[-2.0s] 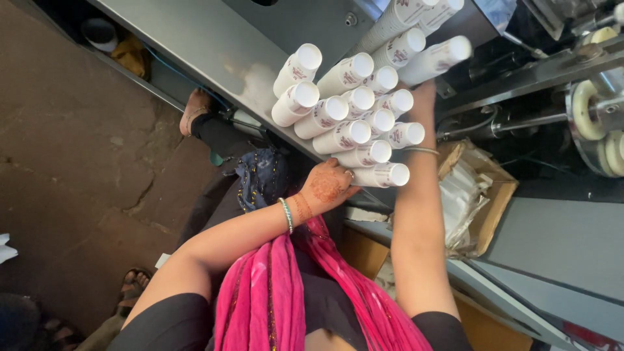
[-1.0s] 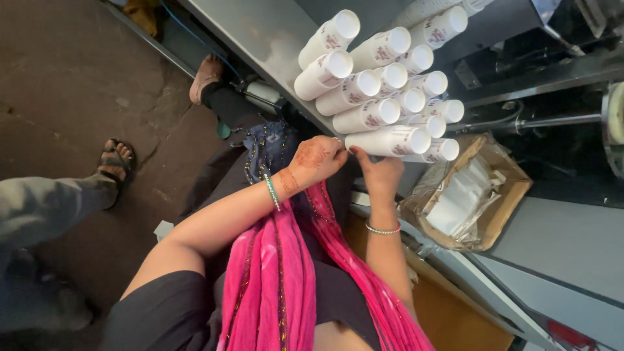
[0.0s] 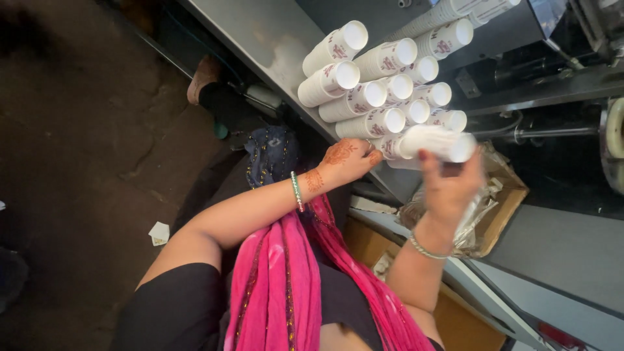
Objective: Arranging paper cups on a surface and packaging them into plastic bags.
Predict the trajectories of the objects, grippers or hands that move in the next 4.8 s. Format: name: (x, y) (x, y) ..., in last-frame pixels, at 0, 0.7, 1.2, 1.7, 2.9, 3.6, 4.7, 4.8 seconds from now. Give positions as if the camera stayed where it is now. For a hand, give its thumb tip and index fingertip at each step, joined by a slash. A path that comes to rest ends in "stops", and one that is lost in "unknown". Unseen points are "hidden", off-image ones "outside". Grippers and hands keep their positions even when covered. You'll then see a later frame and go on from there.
paper cup stack: (390, 147) (413, 139) stops
short paper cup stack: (439, 144) (504, 37) stops
clear plastic bag: hidden hidden hidden hidden (474, 199) (419, 210) (442, 215) (438, 227)
left hand: (379, 155)/(369, 161) (359, 173)/(346, 179) (367, 188)/(353, 187) (371, 194)/(360, 192) (366, 212)/(361, 215) (433, 195)/(423, 189) (394, 186)/(404, 180) (390, 179)/(399, 174)
right hand: (422, 148)/(452, 132) (520, 113)/(520, 101) outside/(527, 344) outside (489, 200)/(491, 196) (442, 205)/(442, 192) (413, 205)/(408, 197) (423, 210)/(415, 206)

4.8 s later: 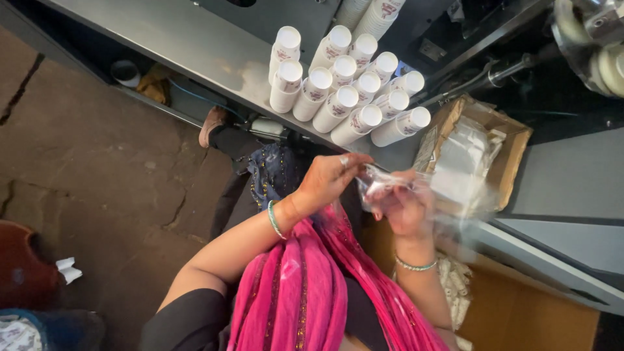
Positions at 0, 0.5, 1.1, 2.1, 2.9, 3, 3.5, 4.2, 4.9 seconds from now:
paper cup stack: (356, 126) (356, 126) (348, 148) (345, 233) hidden hidden hidden hidden hidden
paper cup stack: (400, 128) (400, 128) (400, 128) (400, 128) (400, 128) (400, 128) (400, 128) (360, 141) (352, 132)
clear plastic bag: (419, 198) (411, 199) (367, 143) (343, 230) hidden hidden hidden hidden hidden
clear plastic bag: hidden hidden hidden hidden (332, 208) (333, 205) (354, 195) (360, 211) (386, 208)
left hand: (361, 166)/(369, 159) (367, 194)/(359, 190) (326, 146)/(328, 144) (363, 215)/(362, 205) (339, 138)/(339, 148) (338, 138)/(343, 148) (348, 162)/(347, 165) (347, 195)/(349, 191) (344, 171)/(352, 167)
right hand: (398, 186)/(391, 184) (365, 162)/(368, 165) (361, 145)/(362, 136) (367, 218)/(373, 214) (370, 192)/(363, 195) (370, 190)/(362, 192) (375, 197)/(367, 198) (370, 141)/(386, 136) (374, 180)/(371, 186)

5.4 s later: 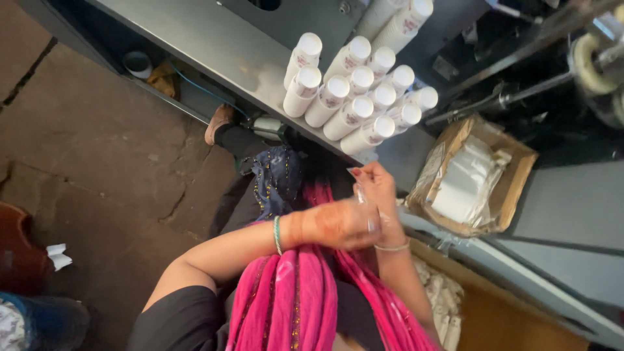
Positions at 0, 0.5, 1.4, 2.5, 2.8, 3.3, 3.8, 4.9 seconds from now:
paper cup stack: (368, 136) (368, 136) (368, 136) (344, 222) (360, 238) (448, 290) hidden hidden
clear plastic bag: (369, 205) (445, 164) (411, 169) (346, 215) (367, 228) (449, 288) hidden hidden
clear plastic bag: hidden hidden hidden hidden hidden hidden (468, 174) (374, 217)
left hand: (372, 228)/(367, 224) (362, 205)/(372, 180) (368, 165)/(371, 159) (371, 159)/(375, 151) (378, 230)/(383, 204) (374, 194)/(369, 191) (368, 193)/(362, 190) (379, 174)/(389, 185)
right hand: (362, 170)/(363, 172) (406, 161)/(411, 154) (408, 166)/(413, 163) (369, 181)/(371, 179) (420, 182)/(424, 182) (450, 233)/(448, 232) (444, 183)/(446, 180) (403, 219)/(404, 217)

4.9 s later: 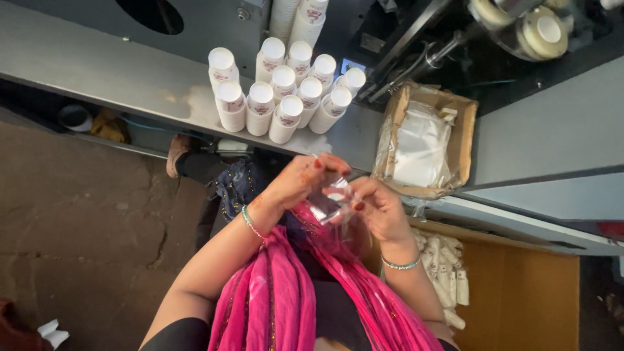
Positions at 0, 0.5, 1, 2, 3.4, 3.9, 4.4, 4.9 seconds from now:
paper cup stack: (330, 110) (330, 110) (330, 110) (330, 110) (396, 241) hidden hidden hidden
paper cup stack: (349, 84) (349, 84) (349, 84) (349, 84) (349, 84) (349, 84) (349, 84) (327, 94)
clear plastic bag: (331, 207) (337, 190) (363, 220) (370, 122) (395, 240) hidden hidden hidden
clear plastic bag: hidden hidden hidden hidden hidden (415, 136) (344, 188) (315, 213)
left hand: (325, 164)/(340, 171) (326, 159)/(324, 158) (337, 169)/(342, 157) (331, 128)/(338, 125) (339, 193)/(338, 188) (327, 181)/(324, 180) (340, 167)/(340, 170) (307, 196)/(314, 196)
right hand: (358, 202)/(359, 199) (364, 192)/(367, 188) (352, 173)/(350, 170) (362, 100)/(366, 98) (390, 220)/(391, 217) (399, 151)/(398, 145) (365, 198)/(362, 193) (327, 118)/(331, 99)

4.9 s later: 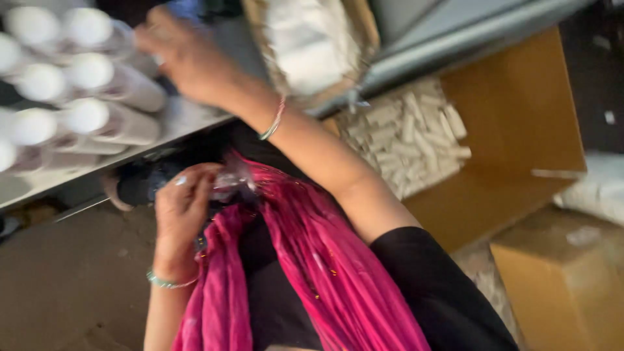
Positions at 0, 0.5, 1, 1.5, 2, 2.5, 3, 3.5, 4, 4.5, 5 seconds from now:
paper cup stack: (122, 39) (168, 82) (168, 82) (212, 69) (257, 172) (257, 195) hidden hidden hidden hidden hidden
paper cup stack: (36, 42) (36, 42) (36, 42) (36, 42) (36, 42) (36, 42) (36, 42) (36, 42) (36, 42) (36, 42) (129, 125)
clear plastic bag: (232, 181) (202, 196) (245, 180) (221, 74) (252, 167) (258, 192) hidden hidden hidden hidden hidden
clear plastic bag: hidden hidden hidden hidden hidden hidden (286, 4) (299, 39) (311, 86) (266, 150) (256, 160)
left hand: (210, 173)/(217, 166) (184, 163)/(175, 141) (234, 180)/(230, 182) (189, 83)/(196, 82) (205, 106)/(203, 99) (280, 158)/(268, 146) (248, 141)/(246, 139) (254, 117)/(258, 116) (251, 85)/(252, 79) (217, 119)/(224, 131) (234, 163)/(237, 155)
right hand: (164, 64)/(140, 40) (187, 187)/(190, 173) (222, 151)/(222, 151) (204, 41)/(203, 42) (224, 118)/(219, 119) (273, 180)/(271, 162) (280, 47)/(282, 39) (291, 34)/(289, 21) (307, 61)/(302, 61) (202, 86)/(205, 84) (189, 78)/(175, 59)

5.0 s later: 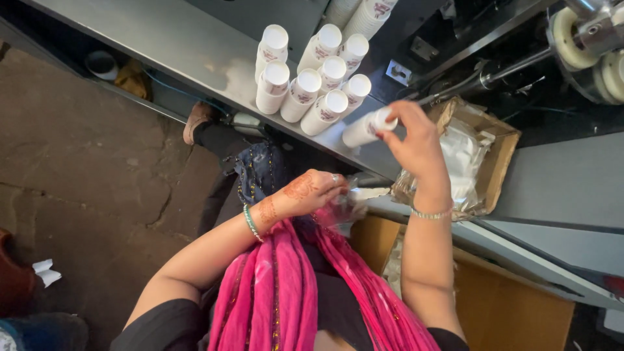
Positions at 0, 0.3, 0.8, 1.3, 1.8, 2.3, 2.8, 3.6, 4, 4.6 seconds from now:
paper cup stack: (369, 128) (373, 131) (373, 131) (373, 131) (360, 188) (344, 216) (412, 253) hidden hidden hidden
paper cup stack: (353, 94) (353, 94) (353, 94) (353, 94) (353, 94) (353, 94) (353, 94) (353, 94) (351, 89) (331, 125)
clear plastic bag: (349, 203) (358, 203) (366, 202) (414, 148) (358, 184) (353, 206) (412, 251) hidden hidden hidden
clear plastic bag: hidden hidden hidden hidden hidden hidden hidden (382, 187) (324, 209) (330, 183)
left hand: (342, 192)/(347, 189) (359, 177)/(374, 164) (359, 188)/(356, 189) (372, 130)/(377, 130) (346, 154)/(348, 150) (369, 206)/(367, 184) (362, 182)/(361, 180) (374, 166)/(376, 166) (351, 171)/(337, 173) (325, 168)/(327, 168)
right hand: (382, 130)/(391, 117) (370, 178)/(371, 161) (364, 178)/(367, 179) (403, 115)/(405, 114) (371, 148)/(371, 146) (396, 169)/(401, 167) (438, 192)/(437, 189) (400, 192)/(396, 189) (363, 100)/(370, 90) (365, 104)/(366, 89)

